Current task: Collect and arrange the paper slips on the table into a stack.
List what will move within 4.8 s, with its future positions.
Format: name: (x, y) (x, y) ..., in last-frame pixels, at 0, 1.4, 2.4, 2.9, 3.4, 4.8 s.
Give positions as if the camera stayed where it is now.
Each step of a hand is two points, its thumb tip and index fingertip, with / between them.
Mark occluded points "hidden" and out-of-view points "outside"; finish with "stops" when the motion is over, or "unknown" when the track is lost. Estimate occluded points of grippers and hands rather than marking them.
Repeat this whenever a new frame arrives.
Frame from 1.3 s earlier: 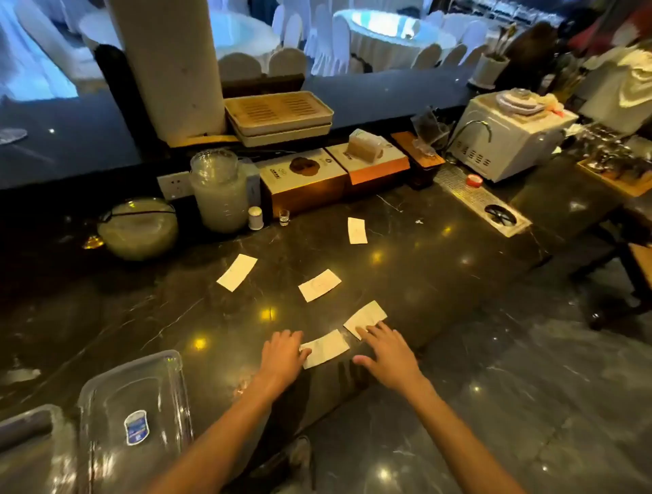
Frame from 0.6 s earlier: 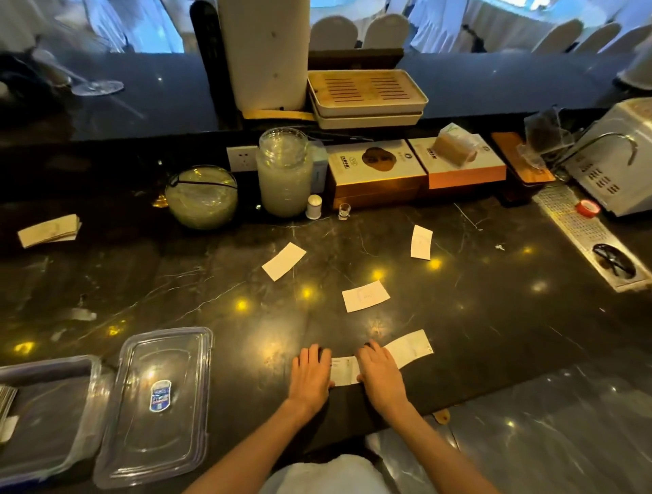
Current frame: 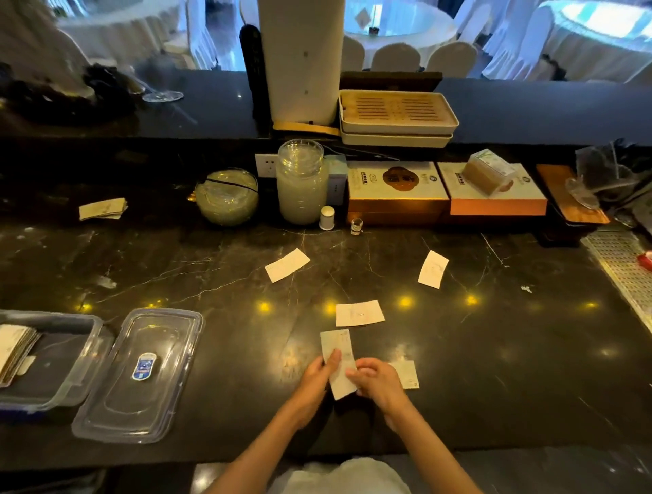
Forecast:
white paper slip: (338, 363) (300, 367) (282, 334) (266, 330) (239, 296) (360, 298)
white paper slip: (400, 375) (309, 362) hidden hidden hidden hidden
white paper slip: (360, 313) (360, 313) (346, 319) (267, 308) hidden hidden
left hand: (339, 354)/(345, 350) (314, 318)/(331, 353) (289, 310)/(287, 310) (266, 297)/(267, 292) (242, 285)/(243, 271) (363, 281)/(359, 275)
right hand: (347, 372)/(348, 369) (320, 338)/(315, 331) (359, 311)/(358, 310) (275, 312)/(275, 313) (288, 260)/(280, 252) (407, 278)/(407, 282)

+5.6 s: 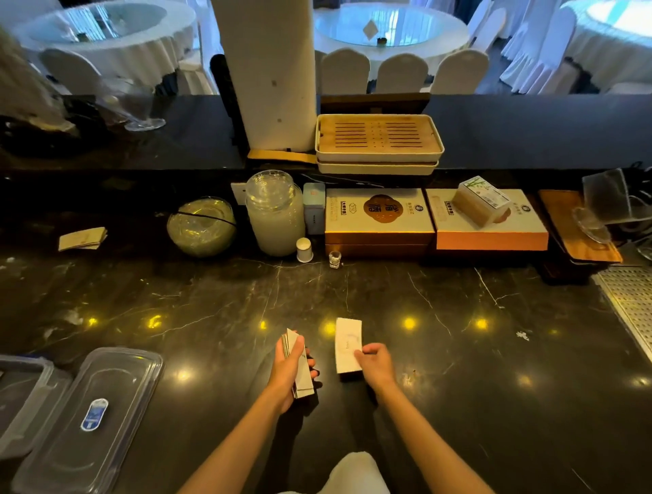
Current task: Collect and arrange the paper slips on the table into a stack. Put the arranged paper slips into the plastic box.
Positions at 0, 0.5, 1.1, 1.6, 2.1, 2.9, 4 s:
white paper slip: (298, 365) (230, 432) outside outside outside (69, 279) hidden
white paper slip: (348, 345) (232, 423) hidden hidden hidden hidden hidden
left hand: (304, 339)/(299, 339) (219, 401)/(227, 398) outside outside outside (52, 287)/(65, 271) (30, 229)/(41, 222)
right hand: (357, 353)/(362, 351) (241, 429)/(247, 426) outside outside outside (81, 284)/(80, 267) (69, 230)/(80, 231)

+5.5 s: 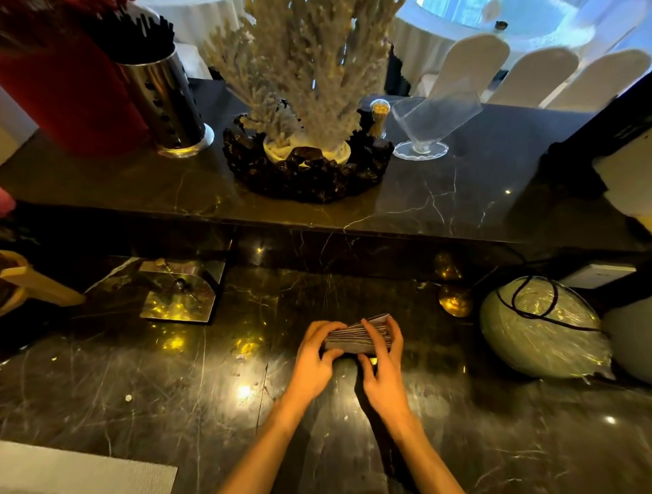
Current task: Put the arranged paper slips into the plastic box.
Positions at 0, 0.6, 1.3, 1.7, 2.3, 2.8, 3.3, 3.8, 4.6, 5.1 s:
stack of paper slips: (358, 337) (346, 342) (348, 336) (351, 336) (350, 389) outside outside outside outside outside
left hand: (336, 351)/(344, 328) (325, 354)/(324, 312) (337, 344)/(337, 312) (340, 345)/(341, 315) (339, 415)/(339, 385) outside outside outside outside outside
right hand: (361, 358)/(362, 321) (361, 355)/(363, 323) (360, 356)/(364, 319) (362, 354)/(368, 320) (368, 416)/(370, 381) outside outside outside outside outside

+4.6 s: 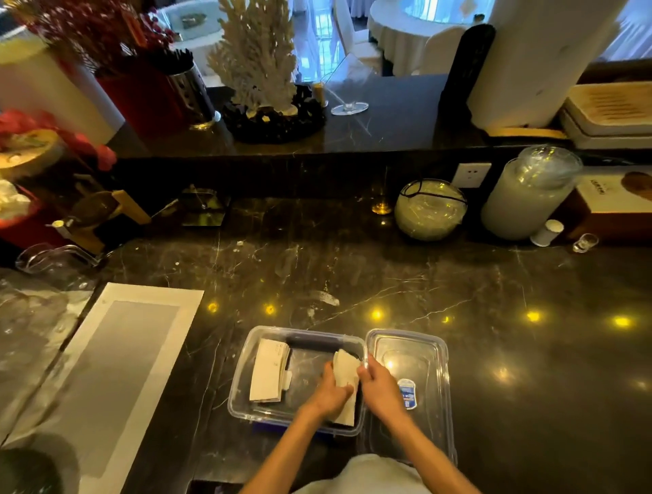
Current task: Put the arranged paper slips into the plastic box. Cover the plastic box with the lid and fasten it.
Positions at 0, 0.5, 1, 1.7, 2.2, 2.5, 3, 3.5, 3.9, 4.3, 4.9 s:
clear plastic lid with blue label: (409, 395) (409, 395) (409, 395) (409, 395) (409, 395) (409, 395) (403, 401) (414, 410) (464, 392) (316, 348) (306, 370)
left hand: (353, 387)/(337, 359) (343, 374)/(341, 362) (342, 366)/(344, 362) (313, 354)/(310, 346) (292, 354)/(293, 352) (301, 361)/(307, 362) (394, 332)/(397, 330) (415, 360)/(411, 345) (445, 344)/(442, 319) (258, 340)/(251, 343) (242, 374)/(239, 369)
right hand: (360, 370)/(356, 358) (358, 369)/(357, 351) (359, 367)/(358, 351) (359, 368)/(360, 352) (358, 369)/(359, 353) (361, 368)/(360, 352) (435, 456)/(428, 457) outside (506, 463)/(506, 464) (374, 372)/(383, 358) (354, 371)/(367, 352)

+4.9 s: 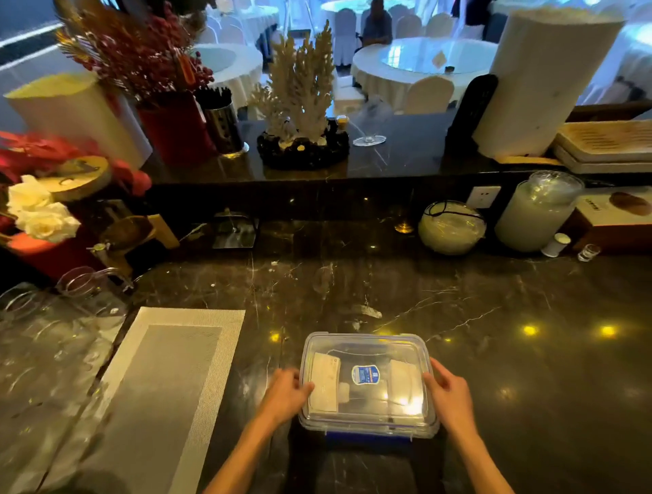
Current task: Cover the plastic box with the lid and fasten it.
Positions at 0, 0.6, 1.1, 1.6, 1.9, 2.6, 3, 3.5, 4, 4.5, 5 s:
stack of paper slips: (404, 387) (404, 387) (404, 387) (404, 387) (404, 387) (404, 387) (404, 387) (404, 387) (404, 387) (407, 378) (408, 373)
stack of paper slips: (325, 382) (325, 382) (325, 382) (325, 382) (325, 382) (325, 382) (325, 382) (325, 382) (325, 382) (329, 373) (329, 369)
clear plastic box with blue latches: (368, 391) (368, 391) (368, 391) (368, 391) (368, 391) (368, 391) (368, 391) (368, 391) (368, 388) (371, 376) (371, 372)
clear plastic lid with blue label: (367, 379) (367, 382) (368, 383) (366, 382) (367, 382) (367, 382) (367, 382) (368, 381) (368, 381) (371, 369) (371, 365)
left hand: (313, 383)/(306, 380) (313, 389)/(305, 371) (355, 330)/(344, 310) (362, 343)/(364, 328) (362, 339)/(366, 329) (362, 342)/(365, 328) (361, 341)/(364, 329) (362, 341)/(365, 327) (313, 388)/(299, 366) (322, 383)/(312, 363) (367, 439)/(353, 391)
right hand: (424, 372)/(430, 354) (428, 378)/(431, 364) (382, 399)/(387, 367) (383, 398)/(388, 367) (382, 397)/(386, 368) (401, 461)/(382, 407) (398, 446)/(382, 405) (397, 442)/(382, 407) (434, 397)/(435, 372) (432, 381)/(434, 358) (392, 433)/(400, 382)

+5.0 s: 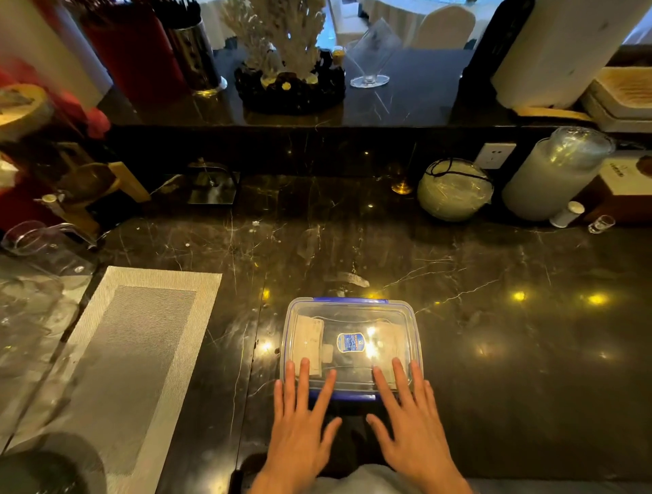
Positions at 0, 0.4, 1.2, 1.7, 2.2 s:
stack of paper slips: (391, 351) (387, 301) (373, 185) (373, 179) (374, 174)
stack of paper slips: (307, 344) (311, 293) (317, 178) stops
clear plastic box with blue latches: (350, 350) (351, 303) (347, 184) (347, 179) (347, 174)
clear plastic lid with blue label: (350, 344) (351, 296) (347, 178) (347, 174) (347, 169)
left hand: (341, 419)/(331, 370) (341, 361)/(333, 321) (341, 225)/(332, 196) (338, 219)/(332, 190) (332, 209)/(326, 178)
right hand: (367, 415)/(381, 364) (370, 355)/(376, 316) (361, 218)/(367, 189) (362, 214)/(366, 183) (362, 207)/(370, 173)

